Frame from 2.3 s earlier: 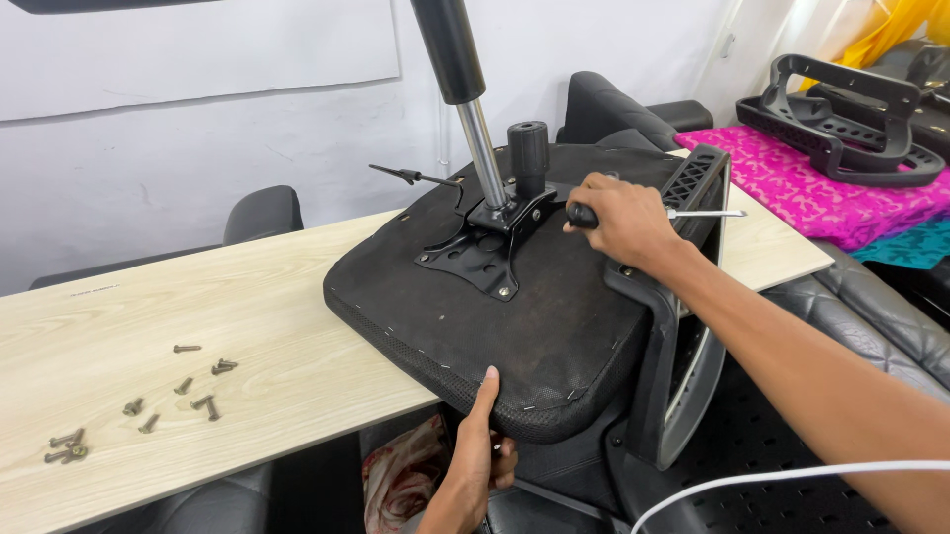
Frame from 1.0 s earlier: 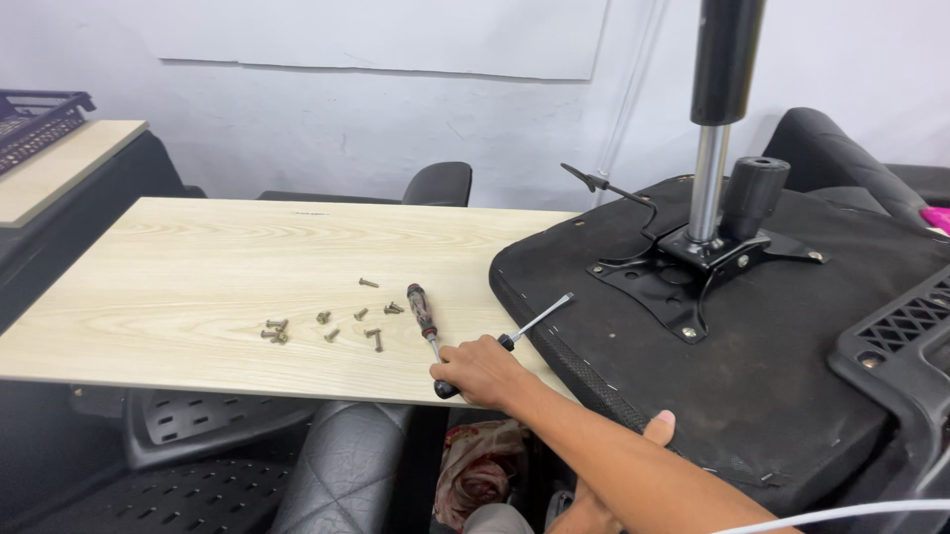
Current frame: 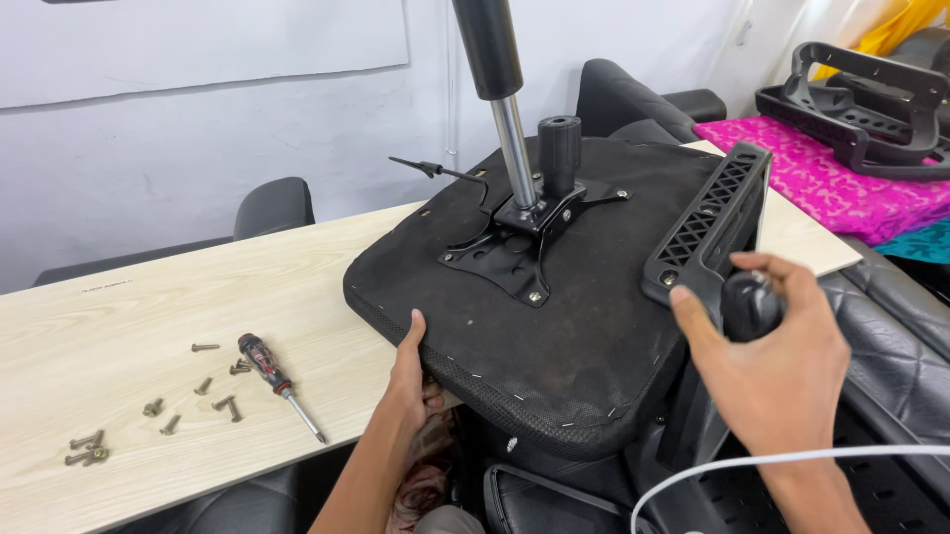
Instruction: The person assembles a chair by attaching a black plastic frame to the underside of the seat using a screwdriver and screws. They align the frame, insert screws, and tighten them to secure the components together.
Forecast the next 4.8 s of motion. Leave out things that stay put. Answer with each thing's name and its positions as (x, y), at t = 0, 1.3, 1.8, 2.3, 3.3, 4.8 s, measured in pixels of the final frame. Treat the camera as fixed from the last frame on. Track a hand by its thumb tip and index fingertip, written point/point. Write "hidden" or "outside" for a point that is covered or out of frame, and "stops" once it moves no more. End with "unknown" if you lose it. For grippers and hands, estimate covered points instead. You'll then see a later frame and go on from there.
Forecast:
black office chair seat with column and base: (527, 267) (572, 235) (578, 235) (583, 224) (584, 221) (607, 248)
long black-handled screwdriver: (750, 304) (786, 190) (775, 437) (758, 377) (591, 438) (685, 472)
left hand: (415, 307)/(446, 354) (546, 314)/(563, 356) (429, 293)/(436, 333) (467, 330)/(479, 371) (504, 333)/(518, 370) (467, 302)/(455, 311)
right hand: (685, 298)/(745, 270) (751, 204)/(799, 177) (751, 314)/(791, 333) (767, 269)/(767, 293) (591, 342)/(602, 363) (672, 372)/(685, 381)

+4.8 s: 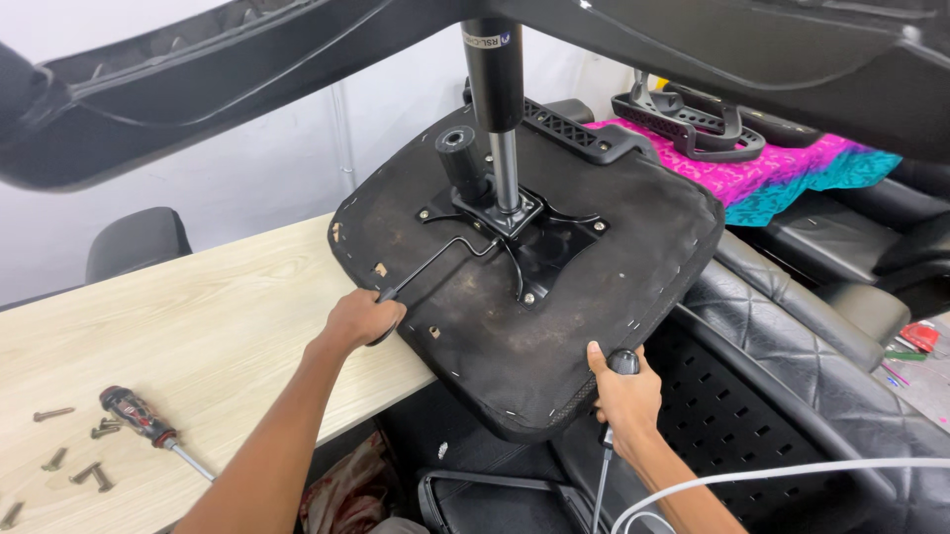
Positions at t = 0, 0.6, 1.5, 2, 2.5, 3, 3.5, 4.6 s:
black office chair seat with column and base: (520, 245) (476, 248) (414, 263) stops
long black-handled screwdriver: (610, 433) (648, 390) (577, 266) (631, 380) outside outside outside (628, 484)
black plastic armrest frame: (505, 504) (505, 504) (505, 504) (505, 504) (505, 504) (505, 504) (565, 460) outside
left hand: (396, 313)/(384, 324) (426, 357)/(417, 376) (474, 324)/(461, 339) (473, 323)/(472, 349) (488, 482)/(488, 467) (534, 509)/(533, 497) (516, 511)/(511, 504) outside
right hand: (589, 348)/(600, 354) (611, 315)/(624, 292) (565, 284)/(575, 274) (598, 310)/(610, 322) outside outside (611, 509)/(639, 484) (551, 528)/(559, 490)

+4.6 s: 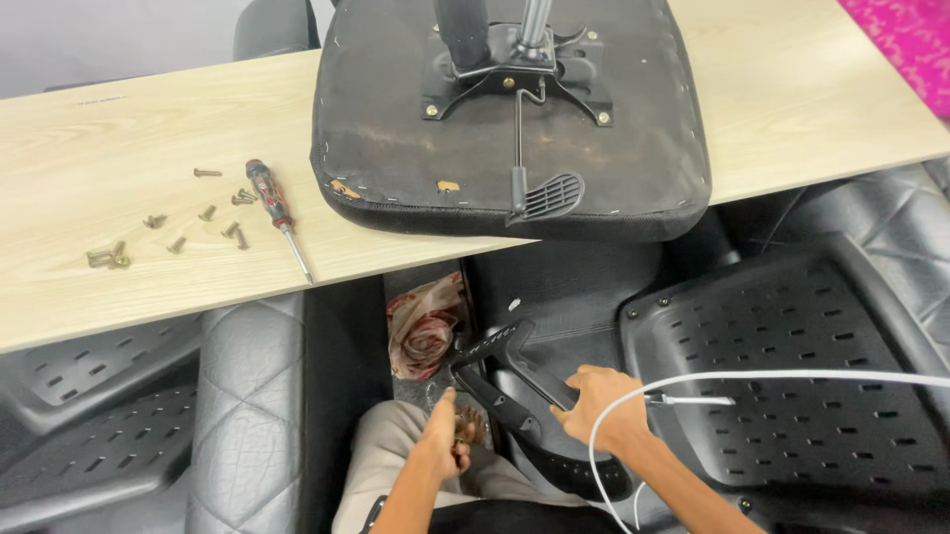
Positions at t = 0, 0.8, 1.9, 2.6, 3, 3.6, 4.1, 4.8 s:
black office chair seat with column and base: (508, 104) (508, 104) (478, 128) (485, 132) (484, 125) stops
long black-handled screwdriver: (650, 399) (680, 408) (611, 167) (650, 203) (674, 238) hidden hidden hidden
black plastic armrest frame: (534, 408) (470, 348) (440, 374) (453, 346) (444, 331) (458, 314) (481, 303) (481, 294)
left hand: (449, 390)/(464, 424) (358, 288)/(371, 338) (404, 354)/(399, 381) (417, 328)/(412, 349) (406, 306)/(404, 325) (399, 273)/(394, 286) (395, 245)/(420, 278) (389, 216)/(406, 243)
right hand: (553, 412)/(573, 383) (615, 429)/(641, 394) (485, 213)/(513, 193) (516, 229)/(535, 208) (531, 230)/(547, 209) (560, 329)/(595, 276) (591, 300)/(617, 255) (575, 250)/(626, 227)

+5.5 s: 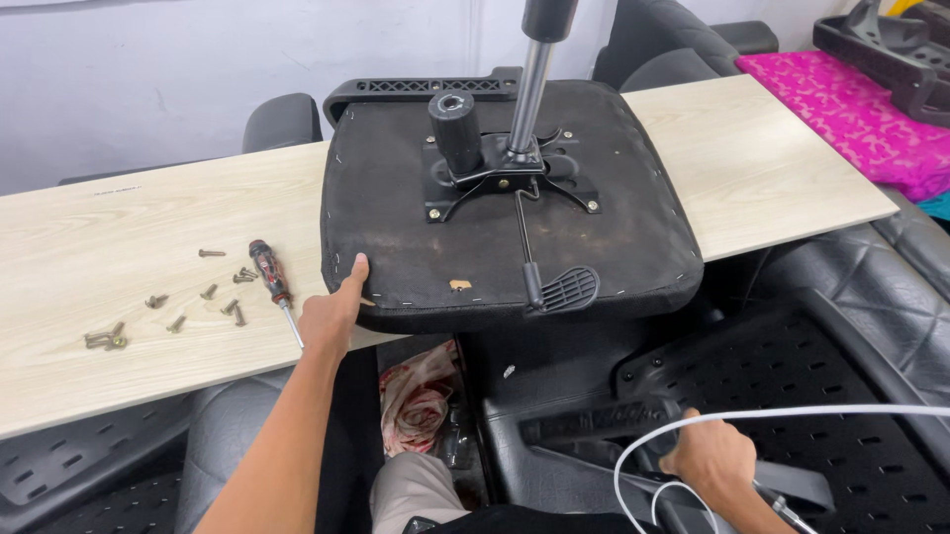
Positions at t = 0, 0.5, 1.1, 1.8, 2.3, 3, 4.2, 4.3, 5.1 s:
black office chair seat with column and base: (505, 196) (505, 193) (509, 198) (505, 208) (494, 195) (490, 205) (504, 229) (499, 219) (479, 218)
long black-handled screwdriver: hidden hidden hidden hidden hidden hidden (640, 261) (703, 311) outside
black plastic armrest frame: (638, 452) (652, 483) (675, 457) (675, 457) (675, 457) (675, 457) (675, 457) (675, 457) (709, 499)
left hand: (363, 259)/(329, 306) (363, 257)/(361, 293) (377, 269)/(360, 316) (368, 249)/(341, 304) (355, 256)/(348, 303) (348, 272)/(349, 320) (369, 291)/(342, 337) (370, 290)/(339, 329) (422, 434)/(425, 439)
right hand: (666, 464)/(692, 436) (706, 533)/(753, 530) (751, 363)/(748, 349) (505, 72)/(524, 85) (526, 47)/(542, 73) (551, 48)/(560, 77) (618, 147)/(634, 130) (696, 196)/(706, 186) (780, 498)/(805, 488)

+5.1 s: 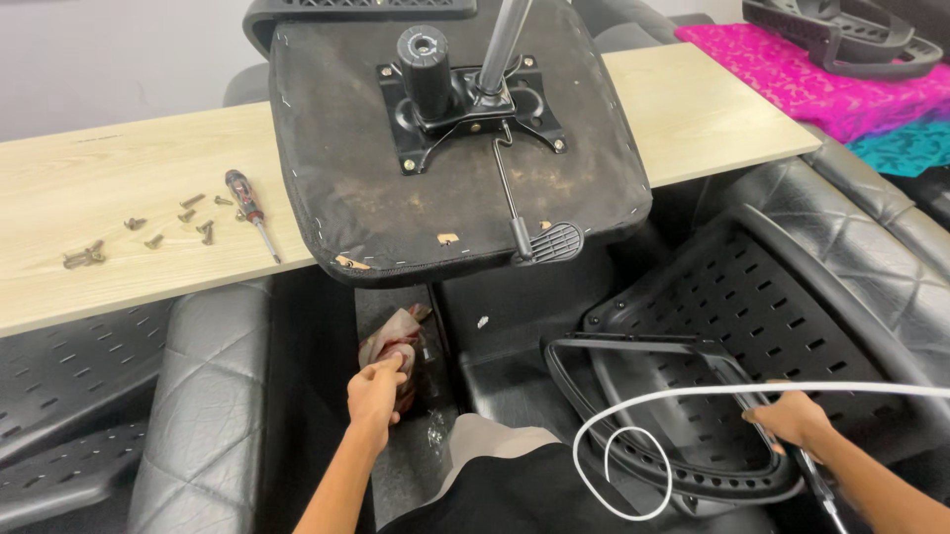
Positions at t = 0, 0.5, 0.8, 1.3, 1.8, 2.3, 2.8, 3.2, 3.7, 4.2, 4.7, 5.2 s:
long black-handled screwdriver: (813, 478) (789, 463) (770, 452) (722, 423) (695, 437) (595, 405) (558, 354) (562, 344) (559, 347) (552, 344) (522, 357) (479, 376)
black plastic armrest frame: (675, 415) (653, 414) (630, 416) (522, 440) (458, 370) (434, 339) (424, 268) (422, 261) (431, 263) (428, 263) (417, 268) (408, 266)
left hand: (396, 357)/(399, 366) (425, 355)/(426, 360) (458, 394)/(453, 420) (388, 400)/(447, 439) (427, 347)/(418, 378) (410, 301)/(405, 323) (382, 266)/(398, 280) (384, 261)/(398, 282) (348, 272)/(349, 302) (370, 278)/(356, 301) (374, 280)/(349, 310) (376, 274)/(354, 299)
right hand: (742, 415)/(765, 406) (708, 462)/(750, 445) (641, 461)/(679, 474) (611, 490)/(649, 456) (593, 346)/(611, 339) (549, 313)/(553, 336) (541, 265)/(539, 257) (533, 261)/(530, 264) (535, 266)/(541, 266) (544, 274)/(548, 270) (533, 289)/(553, 268) (381, 316)/(393, 319)

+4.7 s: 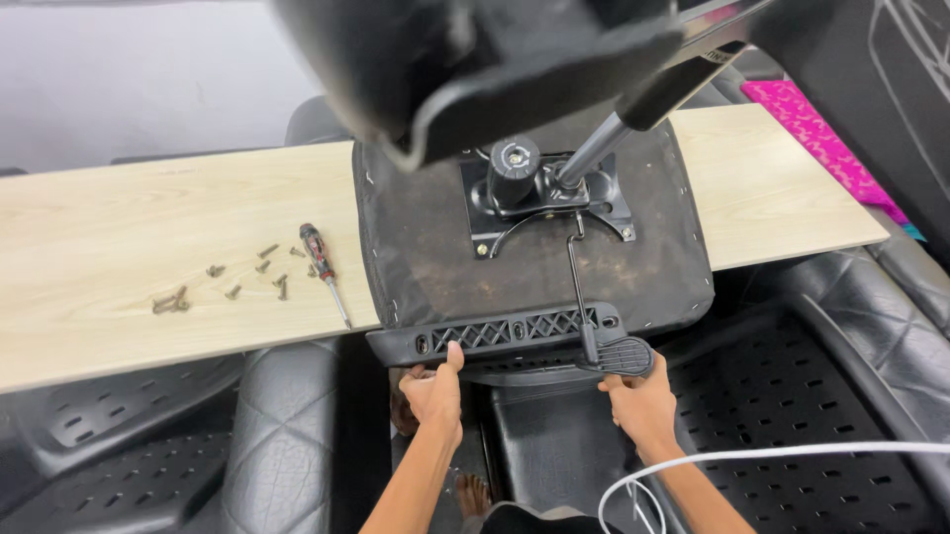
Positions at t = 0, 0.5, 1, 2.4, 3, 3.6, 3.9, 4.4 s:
long black-handled screwdriver: (602, 447) (577, 473) hidden hidden hidden hidden (430, 339) (526, 347)
black plastic armrest frame: (505, 341) (498, 336) (513, 346) (525, 331) (523, 327) (513, 336) (508, 348) (505, 352)
long metal screw: (283, 289) (283, 289) (283, 289) (277, 314) (322, 294) (378, 269) (412, 254) (541, 252)
left hand: (460, 344)/(427, 365) (462, 338)/(434, 355) (446, 353)/(434, 367) (462, 346)/(459, 359) (479, 355)/(463, 368) (484, 351)/(452, 363) (468, 348)/(420, 364) (471, 359)/(424, 309)
right hand: (609, 375)/(628, 355) (485, 396)/(493, 398) (268, 314)/(280, 314) (275, 332)/(279, 303) (278, 323)/(273, 326) (253, 309)/(257, 304) (410, 249)/(414, 231) (538, 262)/(552, 251)

